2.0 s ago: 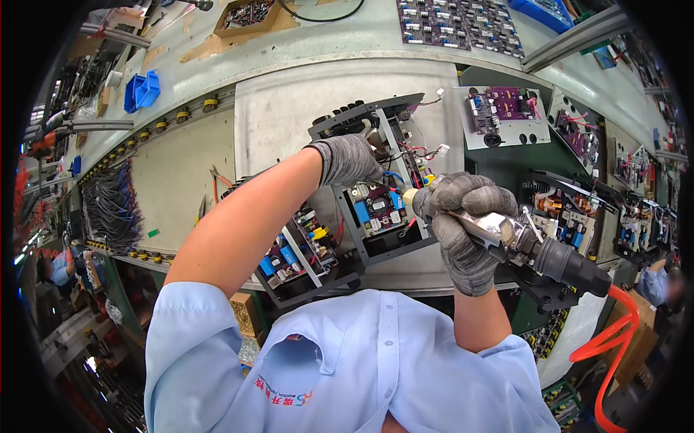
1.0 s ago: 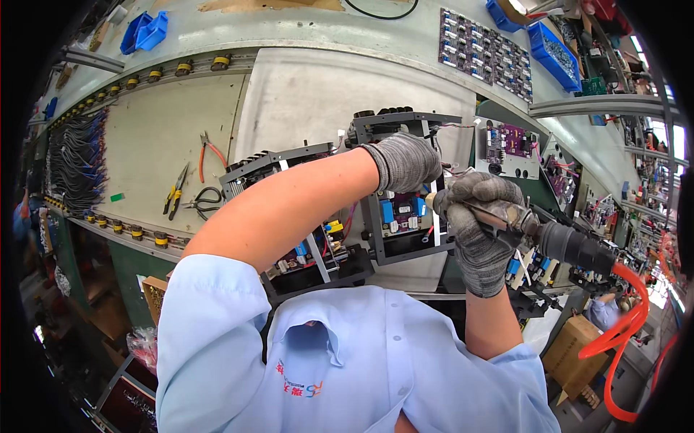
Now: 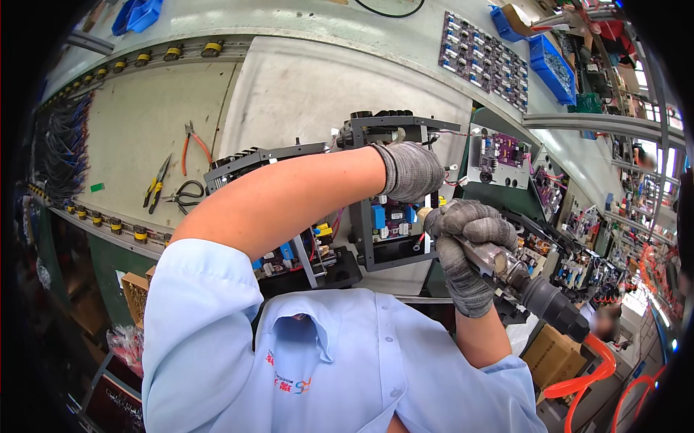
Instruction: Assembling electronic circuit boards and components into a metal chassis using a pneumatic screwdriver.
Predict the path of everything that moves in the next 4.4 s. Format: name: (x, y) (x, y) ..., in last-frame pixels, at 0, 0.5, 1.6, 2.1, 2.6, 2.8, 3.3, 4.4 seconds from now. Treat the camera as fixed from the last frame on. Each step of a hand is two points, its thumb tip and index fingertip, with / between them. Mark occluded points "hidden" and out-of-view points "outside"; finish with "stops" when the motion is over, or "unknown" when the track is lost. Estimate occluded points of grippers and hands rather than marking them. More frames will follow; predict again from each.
pneumatic screwdriver with orange hose: (507, 271) (507, 259) (568, 304) (550, 312) (554, 318) (550, 321) (556, 317) (530, 309)
left hand: (416, 193)/(414, 186) (406, 186)/(408, 180) (368, 199)/(374, 185) (398, 262)/(397, 250) (403, 251)/(403, 261) (396, 251)/(400, 264) (396, 244)/(400, 263) (388, 222)/(381, 213)
right hand: (435, 244)/(467, 233) (433, 237)/(461, 224) (527, 287)/(557, 270) (533, 317)/(555, 293) (543, 326)/(564, 297) (538, 327)/(559, 298) (529, 332)/(551, 303) (509, 303)/(530, 287)

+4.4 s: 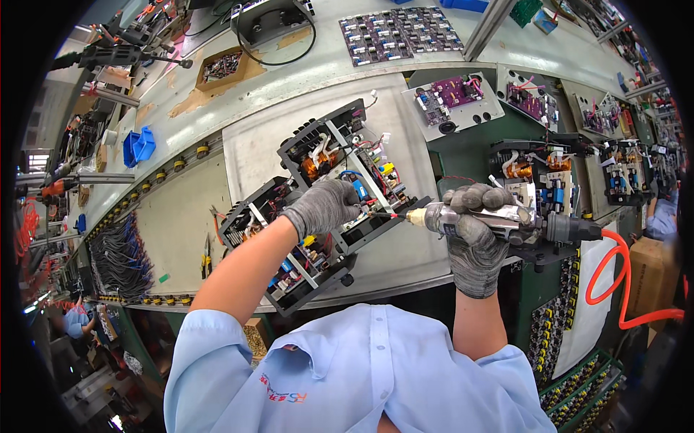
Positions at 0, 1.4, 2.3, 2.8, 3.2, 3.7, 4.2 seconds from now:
pneumatic screwdriver with orange hose: (504, 224) (405, 194) (386, 183) (358, 192) (579, 252) (537, 328) (539, 326)
white pallet tray: (331, 195) (331, 195) (331, 195) (331, 195) (331, 195) (331, 195) (316, 197)
left hand: (356, 213)/(350, 209) (406, 218)/(407, 213) (413, 218)/(414, 208) (408, 209)/(411, 198) (431, 258)/(434, 253) (462, 182)/(448, 158) (442, 187)/(425, 166)
right hand: (465, 229)/(489, 198) (345, 218)/(346, 196) (340, 212)/(340, 187) (335, 217)/(331, 197) (519, 241)/(533, 231) (517, 322)/(526, 317) (521, 319)/(531, 314)

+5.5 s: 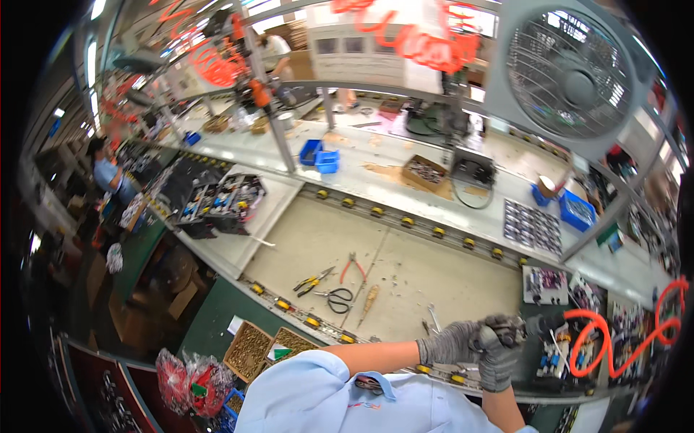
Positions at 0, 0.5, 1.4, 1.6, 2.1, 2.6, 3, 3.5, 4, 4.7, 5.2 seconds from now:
pneumatic screwdriver with orange hose: (520, 328) (544, 396) outside outside (516, 424) (519, 418) (517, 422) hidden hidden hidden hidden
green pallet tray: (555, 323) (555, 323) (522, 330) (500, 326) (497, 319) (494, 319) (471, 312) (468, 310) stops
open black chassis with copper coil: (555, 352) (555, 352) (522, 346) (490, 338) (462, 324) (457, 328) (443, 326) (448, 326) stops
open black chassis with copper coil: (580, 358) (580, 358) (553, 356) (530, 351) (494, 342) (490, 340) (486, 340) (491, 342) (499, 348) stops
metal plate with purple circuit board: (545, 285) (545, 285) (513, 277) (485, 264) (473, 258) (466, 259) (444, 250) stops
metal plate with purple circuit board: (586, 296) (586, 296) (568, 295) (548, 287) (541, 289) (536, 286) (511, 272) (504, 269) stops
left hand: (484, 362)/(498, 338) (508, 393)/(515, 383) (471, 344)/(466, 343) (438, 333)/(431, 330) (407, 325)/(402, 327) (405, 335)/(397, 337) (399, 322)/(392, 318) (397, 297)/(401, 298) (398, 305)/(391, 305) (403, 318)/(405, 311) (423, 272)/(427, 275)
right hand: (488, 332)/(498, 325) (524, 399)/(531, 396) outside outside/(530, 429) (515, 422)/(522, 418) (514, 417)/(523, 412) (507, 419)/(510, 419) (483, 384)/(486, 372) (497, 394)/(501, 375) (454, 350)/(454, 351) (454, 354)/(451, 354)

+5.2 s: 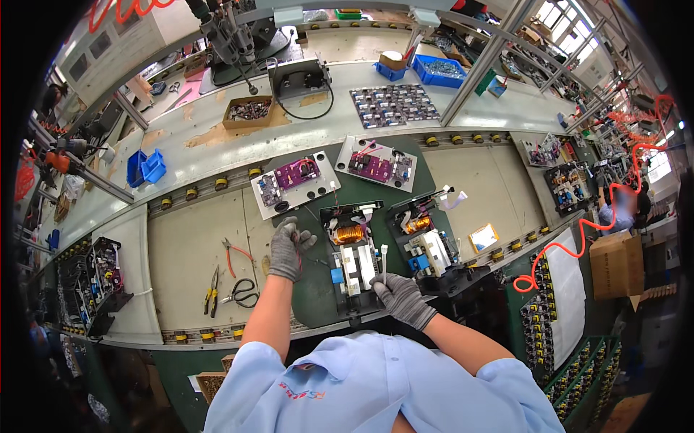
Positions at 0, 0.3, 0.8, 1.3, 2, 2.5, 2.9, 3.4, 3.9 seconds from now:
left hand: (290, 220)/(295, 220) (312, 212)/(313, 220) (281, 268)/(288, 272) (283, 250)/(287, 248) (296, 216)/(296, 208) (307, 255)/(294, 244) (289, 242)/(293, 245) (262, 267)/(243, 259) (423, 218)/(409, 212)
right hand: (377, 285)/(376, 285) (376, 287)/(374, 285) (393, 294)/(393, 279) (402, 293)/(404, 293) (384, 305)/(384, 289) (410, 290)/(403, 269) (478, 280)/(473, 258) (456, 284)/(449, 278) (449, 283)/(444, 277)

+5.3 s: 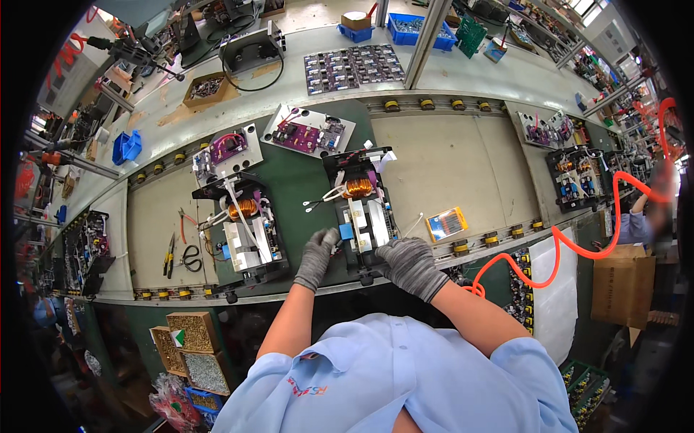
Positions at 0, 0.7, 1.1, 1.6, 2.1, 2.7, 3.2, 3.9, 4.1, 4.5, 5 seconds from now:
open black chassis with copper coil: (367, 214) (367, 214) (366, 215) (366, 214) (367, 215) (365, 210) (360, 213) (354, 212) (348, 213) (358, 211) (363, 211)
left hand: (330, 229)/(332, 233) (311, 292)/(316, 294) (313, 286)/(316, 284) (317, 239)/(303, 220) (314, 245)/(296, 222) (320, 246)/(308, 227) (340, 205)/(336, 208) (362, 238)/(367, 249) (373, 230)/(378, 236) (378, 194)/(382, 200) (351, 200)/(348, 203)
right hand: (384, 268)/(385, 257) (385, 268)/(387, 254) (389, 274)/(386, 254) (386, 219)/(392, 209) (397, 211)/(400, 207) (359, 243)/(360, 235) (369, 239)/(368, 228) (374, 244)/(371, 235) (370, 250)/(366, 240) (373, 247)/(371, 233) (372, 218)/(369, 203)

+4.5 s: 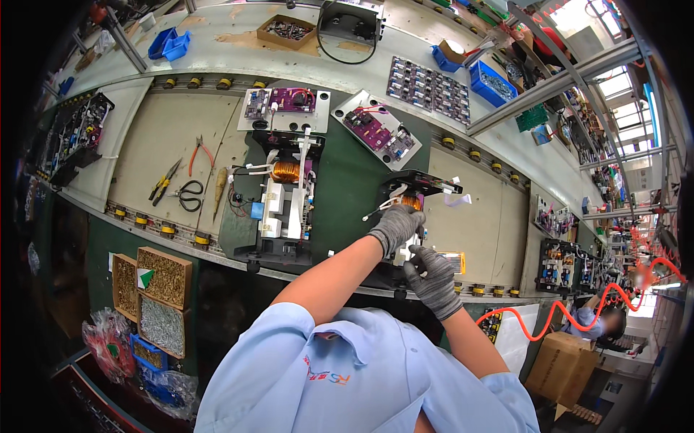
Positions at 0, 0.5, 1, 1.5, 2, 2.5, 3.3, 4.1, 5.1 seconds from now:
open black chassis with copper coil: (407, 227) (407, 228) (404, 228) (406, 234) (403, 234) (404, 236) (400, 236) (402, 231) (395, 236)
left hand: (422, 218)/(420, 223) (405, 215)/(396, 215) (393, 177)/(384, 180) (379, 190)/(372, 194) (393, 195)/(388, 203) (399, 191)/(396, 198) (379, 196)/(377, 204) (380, 198)/(378, 194) (364, 184)/(354, 188)
right hand: (409, 265)/(412, 251) (416, 238)/(417, 224) (422, 215)/(424, 214) (425, 216)/(425, 208) (414, 205)/(415, 203) (402, 207)/(401, 207) (414, 217)/(417, 203) (414, 210)/(417, 204) (397, 210)/(409, 202)

